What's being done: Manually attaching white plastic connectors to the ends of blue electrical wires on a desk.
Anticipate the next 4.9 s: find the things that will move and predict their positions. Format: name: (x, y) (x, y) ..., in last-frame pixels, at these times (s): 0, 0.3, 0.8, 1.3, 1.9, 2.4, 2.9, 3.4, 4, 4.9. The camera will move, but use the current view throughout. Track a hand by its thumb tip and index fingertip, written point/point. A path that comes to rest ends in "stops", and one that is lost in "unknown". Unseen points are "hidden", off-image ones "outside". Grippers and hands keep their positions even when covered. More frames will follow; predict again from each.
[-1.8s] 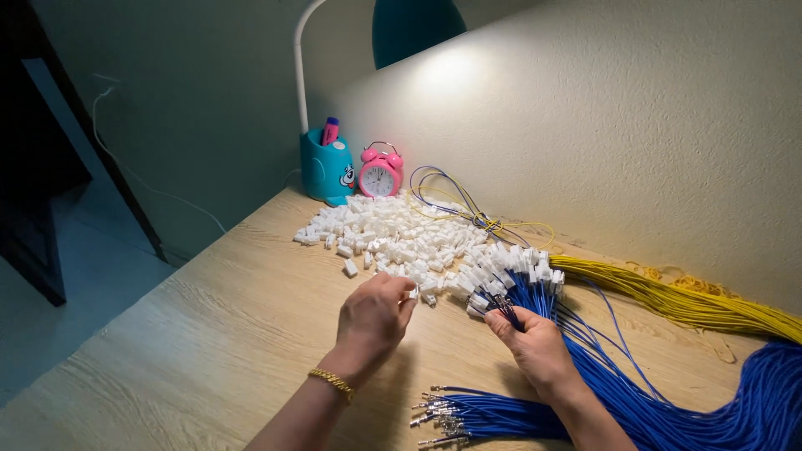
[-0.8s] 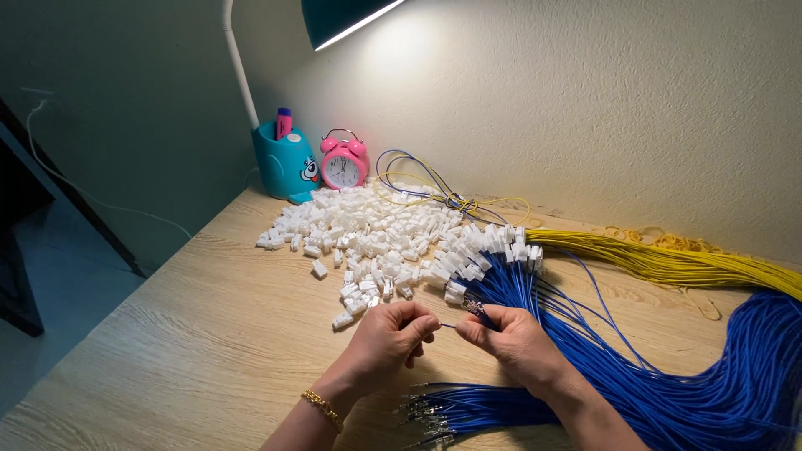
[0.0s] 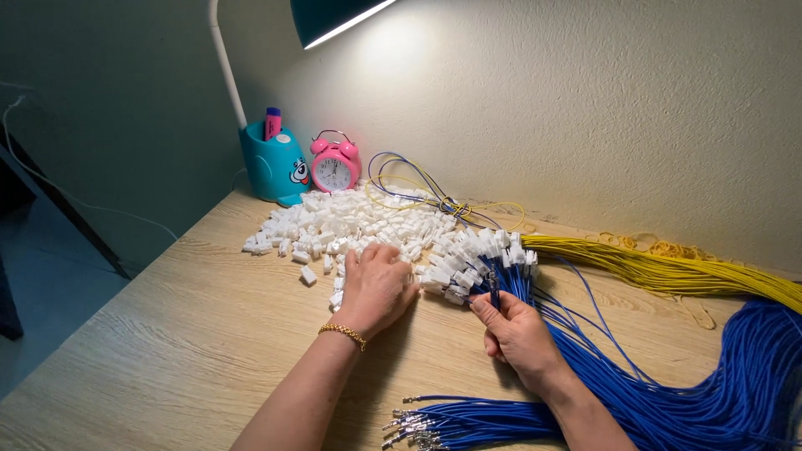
bunch of blue wires with metal terminals: (495, 296) (496, 292) (500, 291) (498, 289) (490, 306) (492, 308) (486, 316) (485, 321) (483, 329) (477, 329)
left hand: (420, 285)/(405, 285) (399, 311)/(388, 311) (409, 283)/(422, 265) (390, 284)/(398, 285) (409, 302)/(409, 299) (418, 309)/(429, 312) (424, 326)/(426, 306) (428, 333)/(428, 311) (426, 329)/(433, 319) (425, 328)/(431, 321)
right hand: (475, 301)/(473, 307) (476, 302)/(474, 306) (478, 301)/(479, 307) (475, 299)/(478, 307) (466, 315)/(466, 319) (472, 321)/(476, 329) (464, 328)/(472, 337) (461, 331)/(470, 342) (461, 338)/(475, 348) (454, 338)/(466, 346)

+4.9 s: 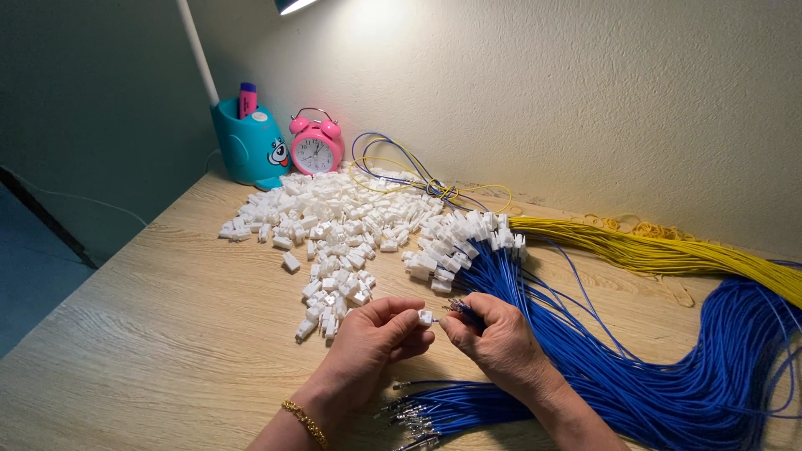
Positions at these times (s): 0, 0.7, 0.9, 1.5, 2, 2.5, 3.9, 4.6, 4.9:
bunch of blue wires with metal terminals: (469, 314) (468, 312) (468, 313) (466, 316) (480, 303) (496, 281) (463, 307) (467, 298) (473, 303)
left hand: (417, 315)/(422, 307) (418, 314)/(425, 308) (416, 313)/(424, 309) (429, 318)/(428, 314) (420, 308)/(423, 304) (364, 284)/(365, 267) (437, 302)/(439, 300) (434, 306)/(432, 312) (434, 305)/(433, 309)
right hand: (446, 324)/(457, 332) (443, 320)/(458, 330) (443, 318)/(457, 329) (443, 325)/(448, 331) (458, 309)/(465, 319) (481, 284)/(476, 277) (445, 310)/(445, 320) (452, 305)/(458, 321) (452, 314)/(458, 322)

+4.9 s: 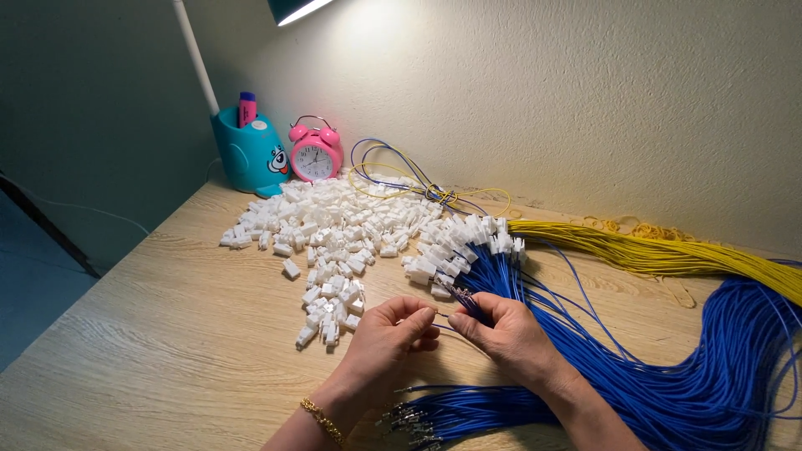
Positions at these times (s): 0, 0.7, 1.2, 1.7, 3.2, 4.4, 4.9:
white plastic connector: hidden (425, 306) (430, 308) (434, 313) (437, 321) stops
left hand: (433, 310)/(432, 314) (424, 307)/(427, 292) (424, 309)/(427, 297) (425, 310)/(426, 301) (431, 316)/(434, 309) stops

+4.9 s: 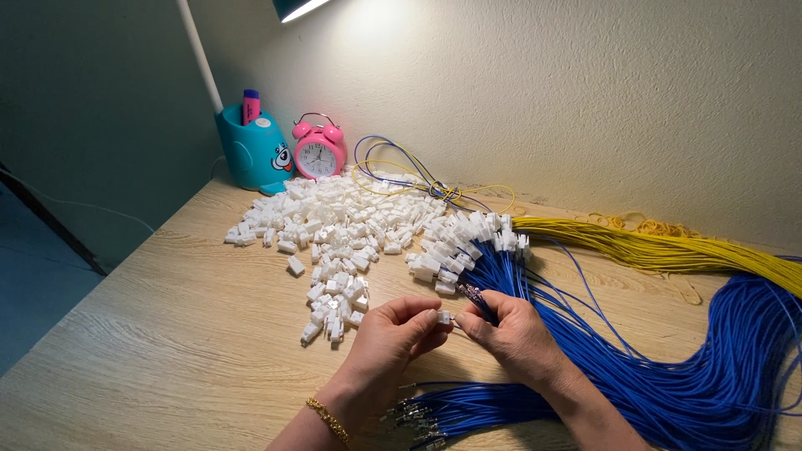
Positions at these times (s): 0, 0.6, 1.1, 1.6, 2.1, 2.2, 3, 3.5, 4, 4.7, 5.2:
bunch of blue wires with metal terminals: (482, 306) (483, 305) (484, 305) (481, 310) (486, 300) (486, 300) (485, 303) (484, 304) (482, 307) (474, 308) (483, 287)
white plastic connector: (444, 318) (443, 313) (444, 314) (442, 317) (437, 309) (437, 309) (440, 313) (440, 312) (443, 315) (444, 315) (446, 286)
left hand: (440, 313)/(441, 307) (435, 310)/(437, 303) (435, 311)/(439, 303) (436, 311)/(437, 305) (431, 305)/(434, 299) (430, 306)/(434, 299) (433, 308)/(436, 302) (433, 309)/(436, 302) (437, 311)/(438, 305) (438, 312)/(439, 306) (472, 385)/(474, 346)
right hand: (459, 319)/(471, 330) (461, 318)/(473, 329) (462, 319)/(472, 329) (457, 322)/(470, 332) (468, 318)/(477, 326) (468, 318)/(477, 327) (464, 318)/(474, 329) (465, 317)/(476, 330) (458, 320)/(472, 330) (456, 317)/(468, 329) (470, 293)/(470, 308)

